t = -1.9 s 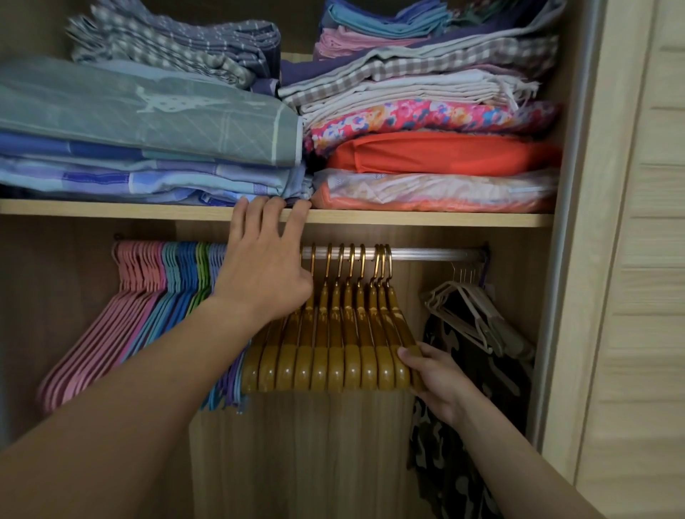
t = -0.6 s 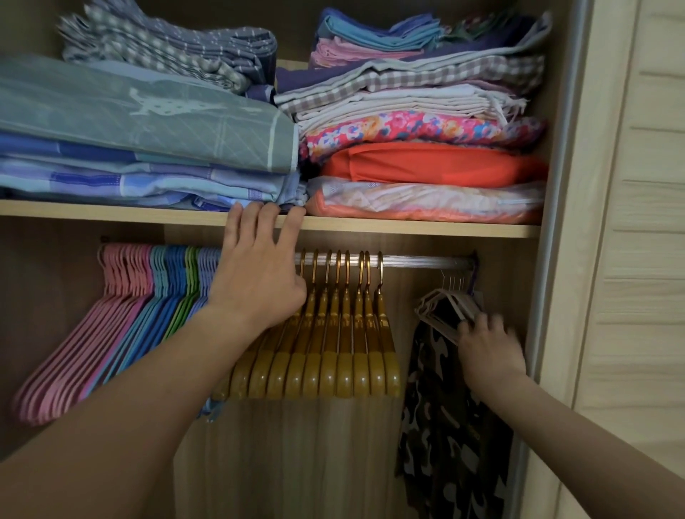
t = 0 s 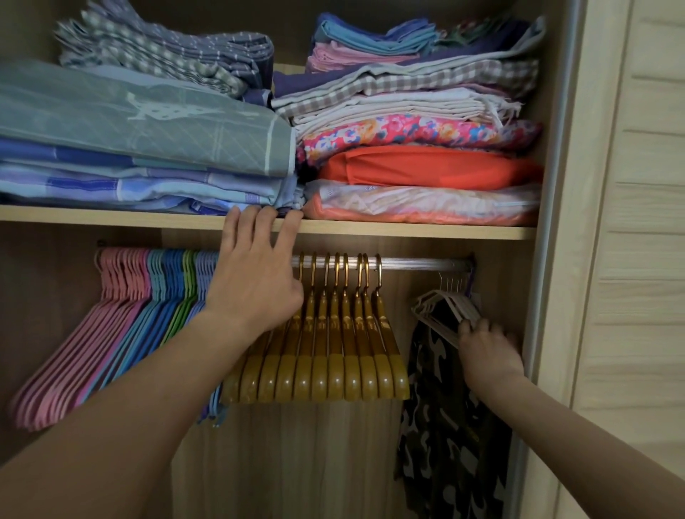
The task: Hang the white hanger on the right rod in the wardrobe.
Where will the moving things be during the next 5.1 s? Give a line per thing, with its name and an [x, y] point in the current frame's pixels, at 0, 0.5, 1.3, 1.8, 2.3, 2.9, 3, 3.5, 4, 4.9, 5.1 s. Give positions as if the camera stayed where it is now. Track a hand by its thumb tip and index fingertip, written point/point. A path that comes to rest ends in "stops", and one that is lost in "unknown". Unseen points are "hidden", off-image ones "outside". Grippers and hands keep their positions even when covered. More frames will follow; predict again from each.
white plastic hanger: [439, 318] [439, 318] [439, 322] [432, 313] outside outside outside outside outside outside outside
left hand: [293, 279]/[292, 211] [292, 280]/[290, 212] [292, 279]/[289, 211] [294, 281]/[290, 213] [317, 483]/[323, 429] outside outside outside outside outside outside
right hand: [472, 358]/[469, 322] [472, 366]/[469, 319] [454, 362]/[453, 365] [459, 335]/[452, 329] outside outside outside outside outside outside outside

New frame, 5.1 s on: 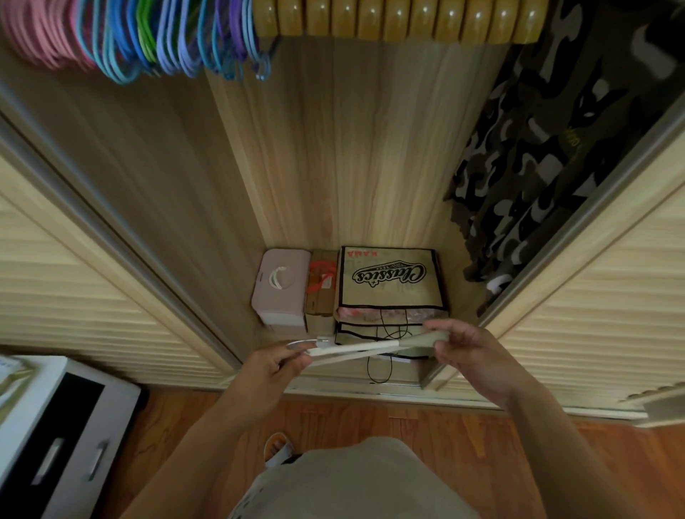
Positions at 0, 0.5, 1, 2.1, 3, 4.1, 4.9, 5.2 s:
white plastic hanger: [353, 349] [289, 333] [288, 338] [292, 339] [333, 330] [541, 111] outside outside
left hand: [306, 356]/[319, 346] [264, 313]/[268, 315] [263, 323]/[266, 318] [268, 327]/[271, 322] [330, 317]/[338, 316] outside unknown
right hand: [433, 348]/[422, 327] [409, 363]/[398, 358] [384, 368]/[381, 381] [387, 369]/[382, 381] [369, 379]/[361, 369] [587, 101]/[565, 107] outside outside

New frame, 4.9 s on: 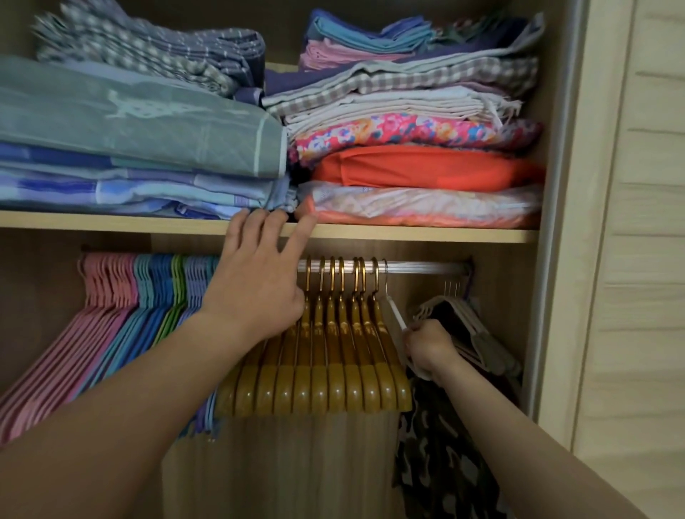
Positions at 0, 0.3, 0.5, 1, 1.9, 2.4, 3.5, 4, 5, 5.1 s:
white plastic hanger: [400, 324] [405, 344] stops
white plastic hanger: hidden hidden [444, 320] [444, 320] [431, 364] outside outside outside outside outside
left hand: [296, 289]/[306, 211] [295, 288]/[305, 212] [297, 288]/[305, 214] [299, 289]/[305, 214] [303, 292]/[307, 213] outside outside outside outside outside
right hand: [404, 330]/[402, 333] [420, 322]/[418, 340] [457, 349]/[457, 322] [470, 358]/[475, 328] [448, 366]/[443, 373] outside outside outside outside outside

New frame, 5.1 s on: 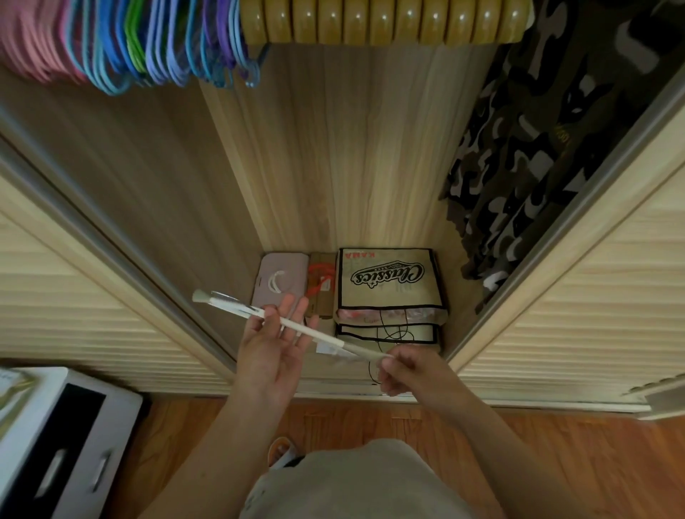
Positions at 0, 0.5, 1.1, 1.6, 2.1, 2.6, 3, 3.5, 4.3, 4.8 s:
white plastic hanger: [294, 326] [297, 327] [344, 291] [540, 116] outside outside outside stops
white plastic hanger: hidden hidden hidden hidden hidden hidden outside outside [413, 271] [336, 362]
left hand: [277, 313]/[282, 304] [280, 313]/[285, 305] [348, 280]/[352, 280] outside unknown
right hand: [383, 362]/[379, 368] [386, 362]/[381, 379] [389, 322]/[384, 320] [591, 139]/[587, 136] outside outside outside outside [462, 276]/[452, 273] [415, 352]/[395, 339]

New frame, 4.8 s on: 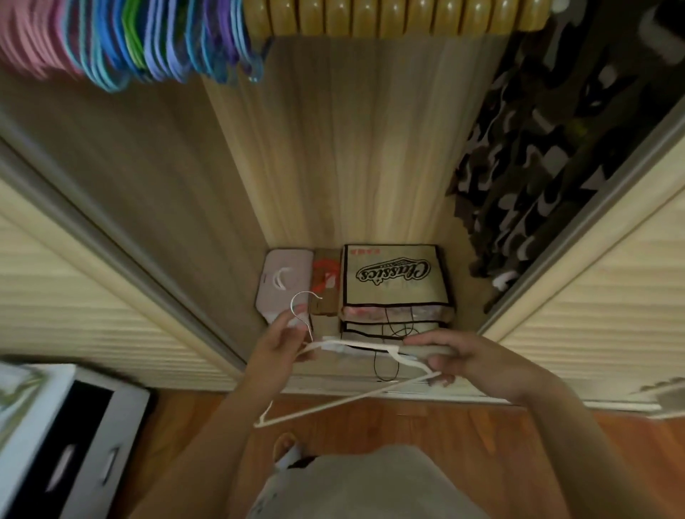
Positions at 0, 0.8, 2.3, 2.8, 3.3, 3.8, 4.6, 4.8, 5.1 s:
white plastic hanger: [342, 366] [350, 379] [303, 337] [300, 334] [313, 334] [313, 341] [380, 298] [426, 275] [560, 153]
left hand: [300, 325]/[308, 308] [337, 365]/[349, 364] [297, 320]/[305, 323] [286, 322]/[290, 318] [290, 324]/[294, 317] [297, 327]/[300, 324] [357, 246]/[324, 217] [378, 216]/[339, 162] outside
right hand: [423, 356]/[403, 342] [457, 326]/[448, 337] [445, 333]/[435, 335] [402, 360]/[407, 356] [411, 358]/[406, 375] [388, 375]/[389, 339] [428, 341]/[424, 337] [474, 325]/[473, 313] [617, 207]/[614, 149]

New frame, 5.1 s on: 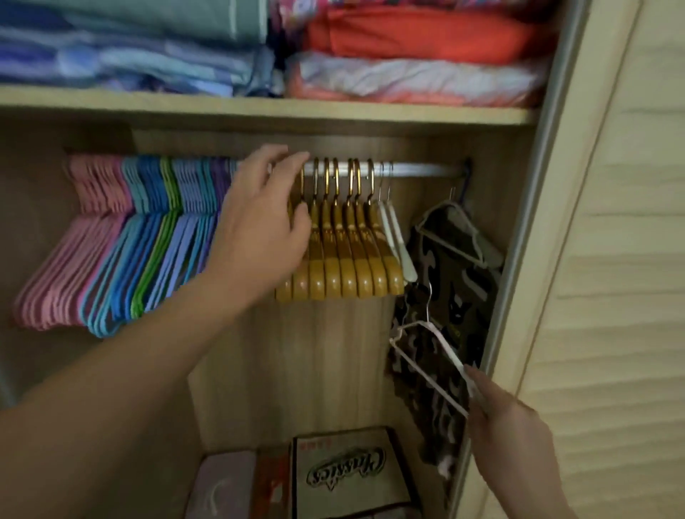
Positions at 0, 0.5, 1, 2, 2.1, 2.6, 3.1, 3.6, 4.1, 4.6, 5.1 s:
white plastic hanger: [439, 358] [435, 212] [409, 228] [416, 250] stops
white plastic hanger: hidden hidden hidden [440, 216] [439, 215] [441, 218] [410, 350] outside outside outside outside
left hand: [302, 202]/[298, 149] [292, 172]/[296, 94] [297, 174]/[297, 92] [300, 173]/[296, 93] [299, 174]/[297, 94] [297, 176]/[296, 96] [321, 206]/[312, 133] outside outside outside outside
right hand: [476, 402]/[461, 362] [452, 233]/[441, 206] [404, 240]/[410, 224] [457, 241]/[458, 226] [454, 239]/[457, 222] [444, 242]/[447, 231] [437, 335]/[437, 344] outside outside outside outside

